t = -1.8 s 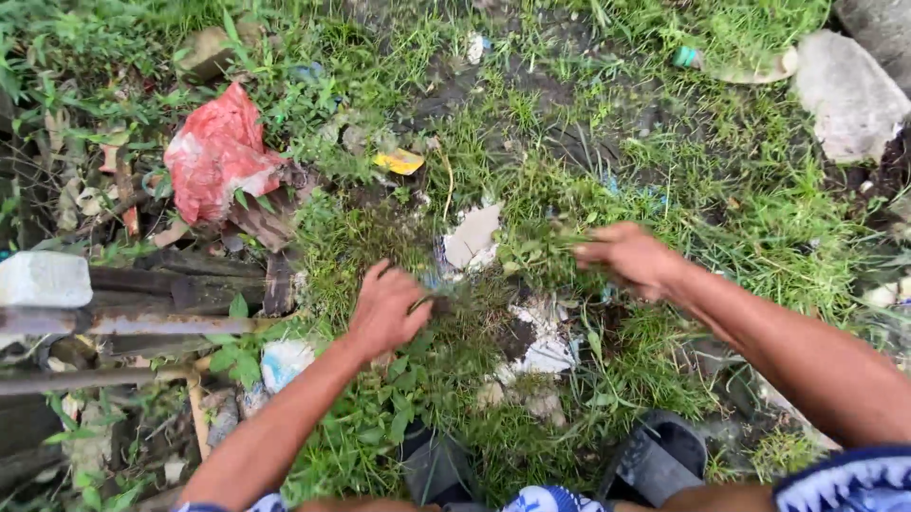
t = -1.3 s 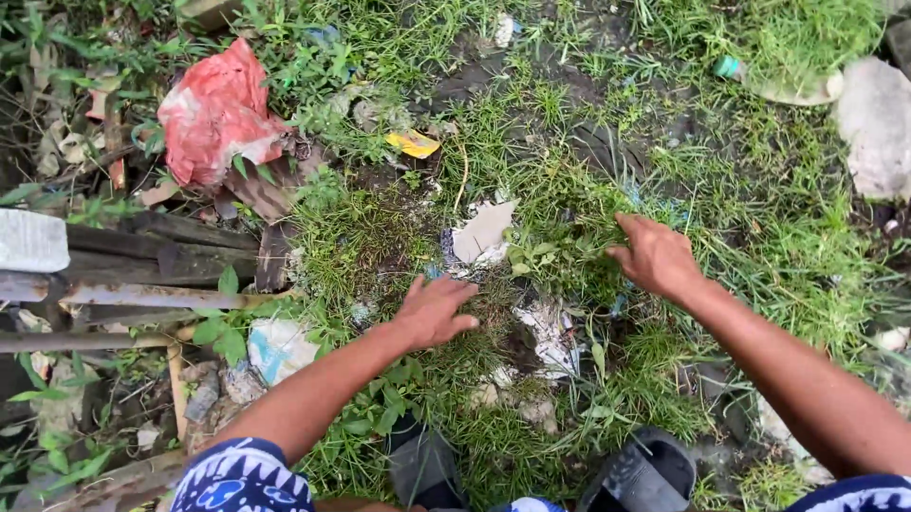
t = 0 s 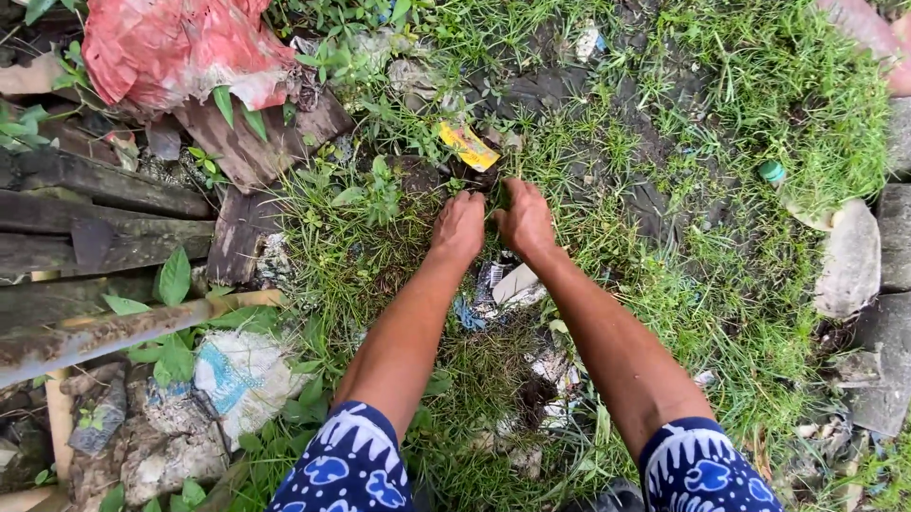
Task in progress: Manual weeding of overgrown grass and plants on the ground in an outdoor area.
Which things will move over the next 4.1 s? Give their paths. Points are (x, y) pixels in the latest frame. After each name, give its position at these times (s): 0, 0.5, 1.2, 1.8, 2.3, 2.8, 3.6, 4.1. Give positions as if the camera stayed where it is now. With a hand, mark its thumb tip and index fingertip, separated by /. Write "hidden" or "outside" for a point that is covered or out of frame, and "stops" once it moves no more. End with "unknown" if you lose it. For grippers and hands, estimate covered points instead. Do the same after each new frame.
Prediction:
small grass sprig: hidden (495, 225) (490, 226) (477, 216) (601, 268) (662, 281) hidden hidden
left hand: (470, 215)/(476, 203) (472, 221)/(476, 215) (477, 222)/(483, 222) (460, 216)/(466, 209) (578, 268)/(590, 259) (610, 286)/(609, 284) (492, 266)/(494, 253) (483, 240)/(478, 234)
right hand: (495, 213)/(508, 179) (497, 226)/(498, 228) (500, 232)/(497, 222) (500, 206)/(496, 203) (617, 284)/(609, 272) (665, 289)/(660, 284) (610, 288)/(605, 285) (600, 277)/(591, 278)

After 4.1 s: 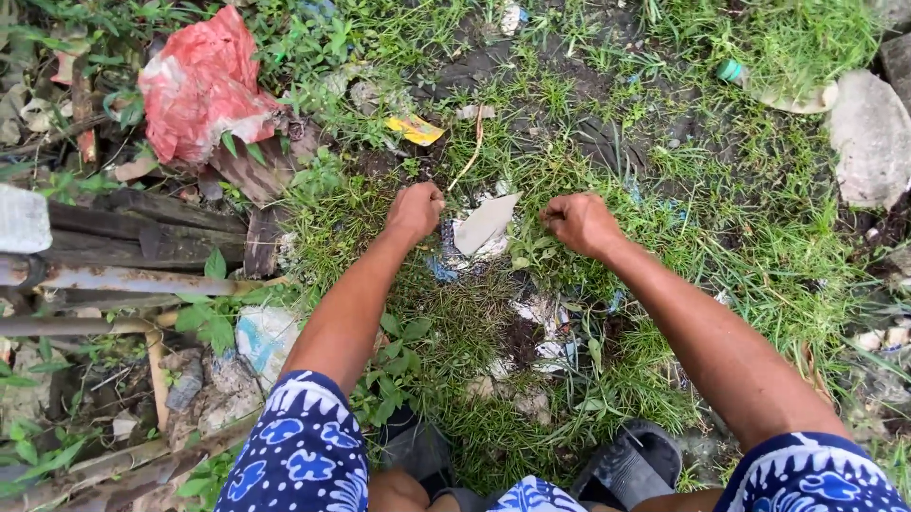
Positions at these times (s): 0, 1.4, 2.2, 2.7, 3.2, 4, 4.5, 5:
small leafy weed plant: (322, 178) (322, 178) (319, 203) (306, 195) (304, 206) (343, 209) (346, 210) (383, 229)
left hand: (441, 208)/(439, 205) (335, 236)/(340, 223) (335, 239)/(333, 216) (347, 229)/(336, 203) (346, 233)/(354, 225) (340, 226)/(352, 198) (344, 219)/(360, 200) (343, 226)/(362, 191)
right hand: (547, 218)/(543, 222) (370, 209)/(366, 197) (373, 252)/(370, 258) (337, 203)/(316, 164) (321, 212)/(313, 180) (372, 214)/(366, 217) (375, 222)/(375, 221) (411, 227)/(406, 216)

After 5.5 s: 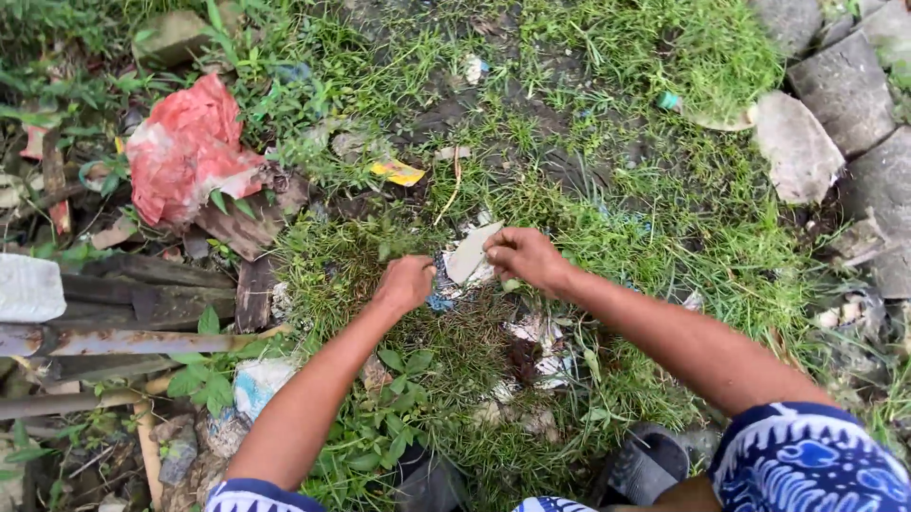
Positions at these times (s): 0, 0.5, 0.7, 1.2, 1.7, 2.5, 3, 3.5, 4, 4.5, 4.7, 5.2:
handful of leafy weeds and grass: (536, 274) (536, 274) (536, 274) (563, 254) (552, 263) (559, 255) hidden hidden hidden hidden hidden hidden
tuft of green grass blades: hidden hidden hidden hidden hidden hidden (554, 262) (634, 226) (770, 246) hidden hidden hidden
left hand: (429, 270)/(430, 261) (500, 270)/(497, 253) (528, 274)/(517, 244) (524, 252)/(523, 246) (522, 285)/(518, 254) (554, 285)/(536, 240) (547, 269)/(544, 259) (622, 233)/(624, 221) (748, 264)/(761, 233) (647, 232)/(646, 221) (613, 230)/(612, 220) (562, 247)/(558, 237)
right hand: (492, 251)/(486, 252) (561, 235)/(554, 224) (567, 244)/(558, 227) (577, 236)/(573, 238) (556, 263)/(552, 257) (585, 269)/(581, 233) (569, 268)/(561, 256) (644, 235)/(639, 224) (782, 254)/(780, 244) (728, 236)/(723, 227) (671, 237)/(666, 230) (603, 244)/(603, 226)

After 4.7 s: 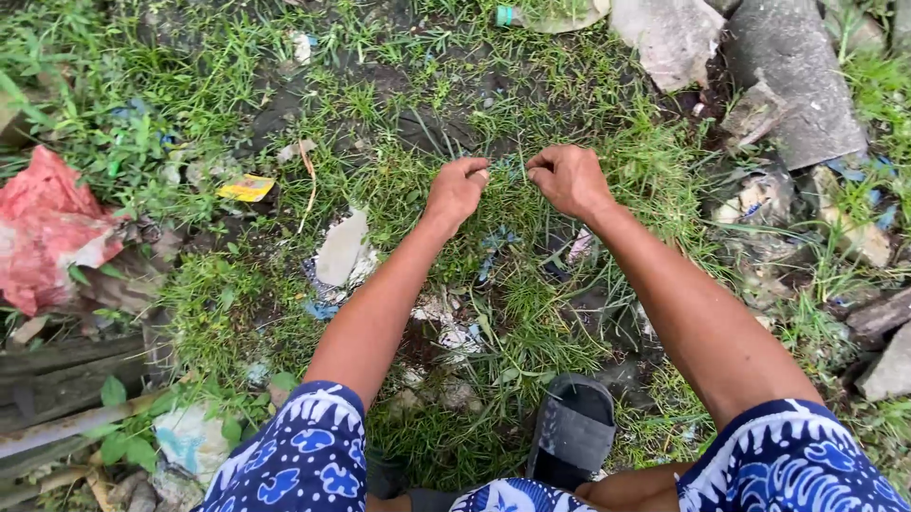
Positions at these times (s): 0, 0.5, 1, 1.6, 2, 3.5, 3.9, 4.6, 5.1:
left hand: (486, 175)/(487, 164) (438, 209)/(437, 197) (445, 210)/(440, 181) (445, 236)/(436, 195) (426, 219)/(424, 216) (622, 193)/(631, 153) (634, 204)/(632, 161) (616, 217)/(616, 185) (437, 227)/(431, 205)
right hand: (532, 171)/(530, 163) (487, 192)/(485, 171) (476, 193)/(474, 187) (474, 191)/(473, 189) (476, 194)/(475, 189) (663, 186)/(667, 145) (659, 173)/(671, 139) (649, 187)/(655, 153) (494, 205)/(484, 184)

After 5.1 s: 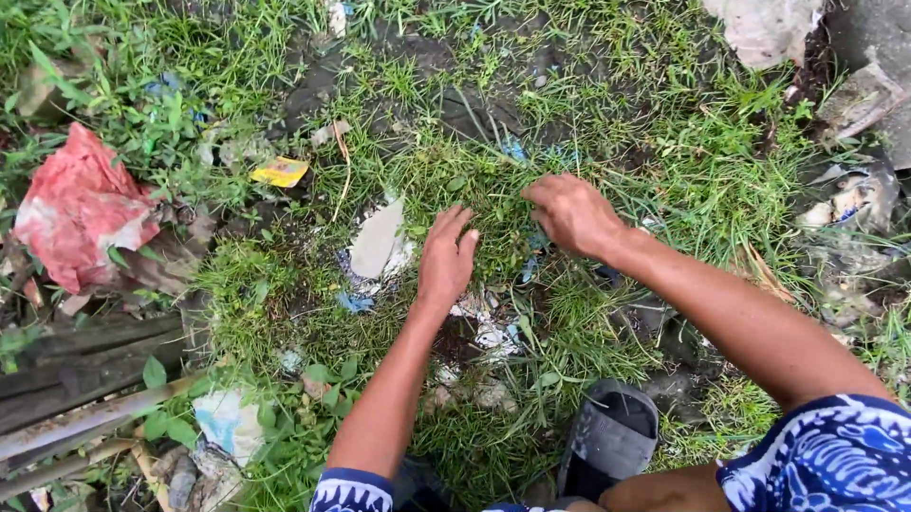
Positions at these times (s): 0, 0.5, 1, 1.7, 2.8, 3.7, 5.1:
thin weed sprig: hidden hidden hidden (489, 243) (764, 177) hidden hidden
left hand: (475, 235)/(469, 210) (479, 261)/(476, 236) (472, 256)/(471, 246) (474, 248)/(474, 239) (756, 182)/(747, 167) (674, 208)/(677, 168) (476, 257)/(459, 218)
right hand: (537, 214)/(527, 191) (509, 215)/(504, 215) (503, 257)/(495, 231) (510, 241)/(498, 234) (791, 182)/(779, 170) (706, 192)/(720, 155) (524, 254)/(502, 238)

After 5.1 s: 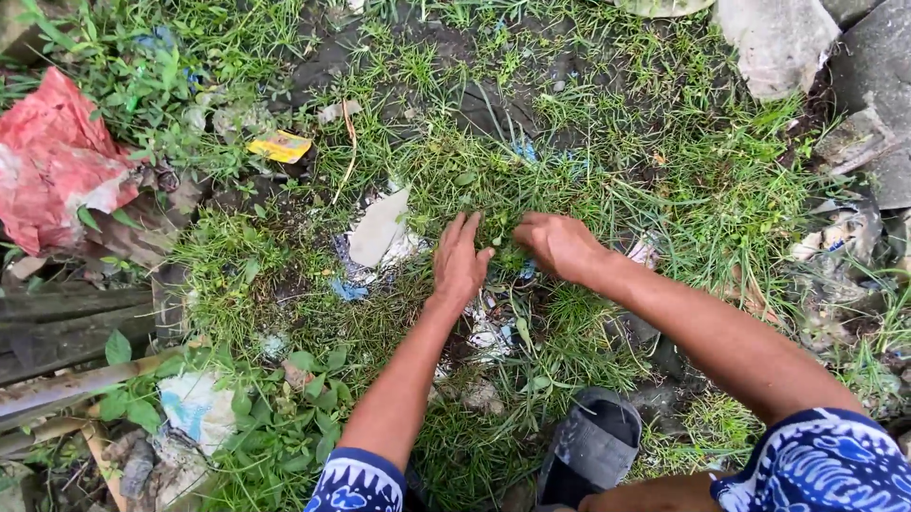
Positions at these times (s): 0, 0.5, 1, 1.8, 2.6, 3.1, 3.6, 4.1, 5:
small clump of grass and weeds: (500, 235) (494, 236) (525, 217) (766, 211) hidden hidden hidden hidden hidden
left hand: (490, 253)/(475, 211) (486, 255)/(479, 214) (509, 222)/(511, 210) (732, 213)/(736, 193) (663, 259)/(673, 219) (501, 228)/(493, 200) (449, 241)/(435, 205) (440, 245)/(438, 220) (430, 233)/(405, 209)
right hand: (541, 252)/(519, 234) (520, 239)/(503, 225) (551, 210)/(536, 202) (807, 222)/(786, 193) (711, 212)/(718, 181) (551, 209)/(547, 183) (492, 208)/(468, 192) (484, 203)/(462, 178) (515, 211)/(499, 207)

